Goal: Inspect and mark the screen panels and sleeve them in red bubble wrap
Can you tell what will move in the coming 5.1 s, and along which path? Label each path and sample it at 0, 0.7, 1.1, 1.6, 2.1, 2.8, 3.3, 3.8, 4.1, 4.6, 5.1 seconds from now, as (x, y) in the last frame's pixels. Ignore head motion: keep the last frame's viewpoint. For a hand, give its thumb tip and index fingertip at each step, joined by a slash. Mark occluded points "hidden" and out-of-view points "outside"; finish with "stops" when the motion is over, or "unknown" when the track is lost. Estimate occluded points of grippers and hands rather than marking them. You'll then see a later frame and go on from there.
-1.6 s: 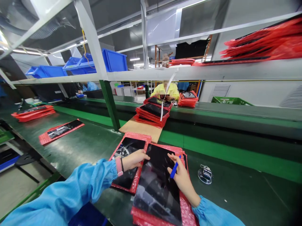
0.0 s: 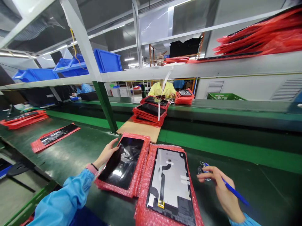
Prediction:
blue marker pen: (234, 191) (199, 193) (207, 190) (242, 177) (232, 164) (225, 166) (227, 164) (228, 161) (227, 157) (219, 152) (224, 161)
black screen panel: (122, 162) (123, 149) stops
red bubble wrap sleeve: (123, 164) (124, 150) stops
black screen panel: (170, 183) (170, 183) (171, 182) (172, 163) (172, 140) (174, 144) (173, 144) (172, 147) (170, 146) (169, 129) (186, 143)
left hand: (120, 146)/(120, 139) (156, 166)/(156, 158) (160, 161)/(158, 156) (166, 151)/(166, 147) (158, 129)/(154, 117) (159, 134)/(155, 122) (160, 134)/(156, 122) (159, 131)/(158, 122) (158, 131)/(157, 123) (159, 135)/(163, 130) (180, 171)/(193, 167)
right hand: (212, 167)/(204, 166) (177, 186)/(188, 197) (183, 177)/(192, 192) (215, 156)/(210, 155) (200, 152)/(198, 141) (193, 144)/(195, 156) (195, 143)/(196, 155) (194, 143)/(196, 156) (193, 142)/(192, 151) (204, 137)/(190, 129) (206, 149)/(188, 143)

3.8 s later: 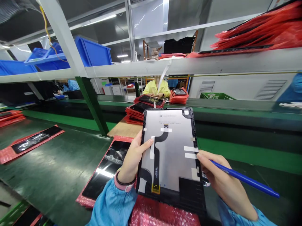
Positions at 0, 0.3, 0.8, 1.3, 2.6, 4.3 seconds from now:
blue marker pen: (241, 177) (238, 171) (227, 164) (234, 175) hidden (246, 194)
black screen panel: (170, 157) (169, 155) (167, 135) (187, 152) (183, 147) (155, 156)
left hand: (155, 138)/(153, 126) (153, 137)/(153, 127) (155, 143)/(159, 136) (181, 189)/(199, 185) (139, 131)/(140, 131) unknown
right hand: (197, 153)/(199, 168) (195, 151)/(194, 161) (208, 145)/(191, 134) (212, 160)/(188, 151) unknown

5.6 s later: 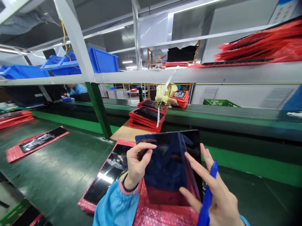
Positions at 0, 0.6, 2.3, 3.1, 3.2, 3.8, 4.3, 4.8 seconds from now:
blue marker pen: (209, 195) (242, 183) hidden (200, 180) (194, 182) (185, 193) (188, 193) (221, 190)
black screen panel: (170, 166) (174, 177) (164, 178) (163, 207) (161, 210) (160, 221) (165, 219) (142, 200)
red bubble wrap sleeve: (165, 208) (165, 208) (165, 208) (165, 208) (165, 208) outside outside (143, 207)
left hand: (151, 149)/(155, 148) (166, 164)/(141, 133) (156, 143)/(159, 131) (143, 171)/(143, 160) (142, 179)/(143, 168) (148, 184)/(144, 176) (152, 177)/(146, 172) (139, 165)/(141, 154)
right hand: (184, 183)/(190, 161) (212, 168)/(223, 174) unknown

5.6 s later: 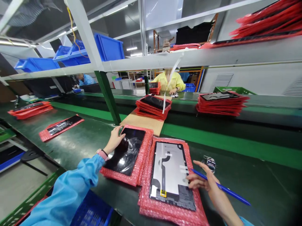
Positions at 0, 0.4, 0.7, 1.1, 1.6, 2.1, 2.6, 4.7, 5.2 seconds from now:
blue marker pen: (221, 187) (205, 190) (203, 189) (205, 184) (255, 194) (251, 171) (241, 158) hidden (249, 172)
red bubble wrap sleeve: (126, 154) (128, 148) stops
black screen panel: (171, 173) (171, 173) (171, 173) (172, 171) (174, 156) (181, 133) (178, 130) (196, 137) (203, 136)
left hand: (127, 135)/(126, 127) (155, 168)/(157, 161) (155, 161)/(154, 157) (164, 159)/(161, 157) (167, 147)/(164, 137) (165, 123)/(164, 115) (165, 121)/(165, 115) (195, 176)/(212, 182) (174, 137)/(178, 139)
right hand: (206, 168)/(193, 168) (180, 178)/(191, 190) (181, 178)/(191, 190) (183, 174)/(190, 186) (221, 162)/(210, 164) (208, 146)/(205, 134) (203, 141)/(197, 134) unknown

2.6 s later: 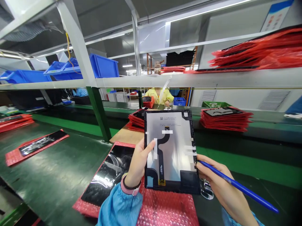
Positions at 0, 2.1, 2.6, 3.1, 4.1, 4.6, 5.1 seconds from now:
blue marker pen: (236, 185) hidden (247, 203) (250, 209) (236, 206) (259, 213) (229, 207)
black screen panel: (170, 151) (189, 161) (195, 159) (194, 163) (161, 157) (159, 161) (169, 171)
left hand: (156, 141)/(157, 133) (191, 213)/(210, 223) (166, 160)/(170, 163) (148, 140)/(148, 138) (123, 137)/(125, 137) (124, 137)/(125, 139) (131, 140)/(140, 146)

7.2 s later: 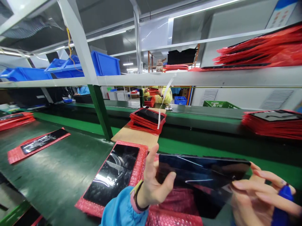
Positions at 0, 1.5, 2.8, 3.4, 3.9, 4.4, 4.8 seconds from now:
blue marker pen: hidden (220, 155) (258, 188) (232, 191) (233, 195) outside outside
black screen panel: (202, 182) (196, 188) (197, 190) (179, 200) (170, 205) (169, 211) (169, 211)
left hand: (173, 175)/(153, 144) (163, 148)/(166, 139) (162, 160)/(176, 147) unknown

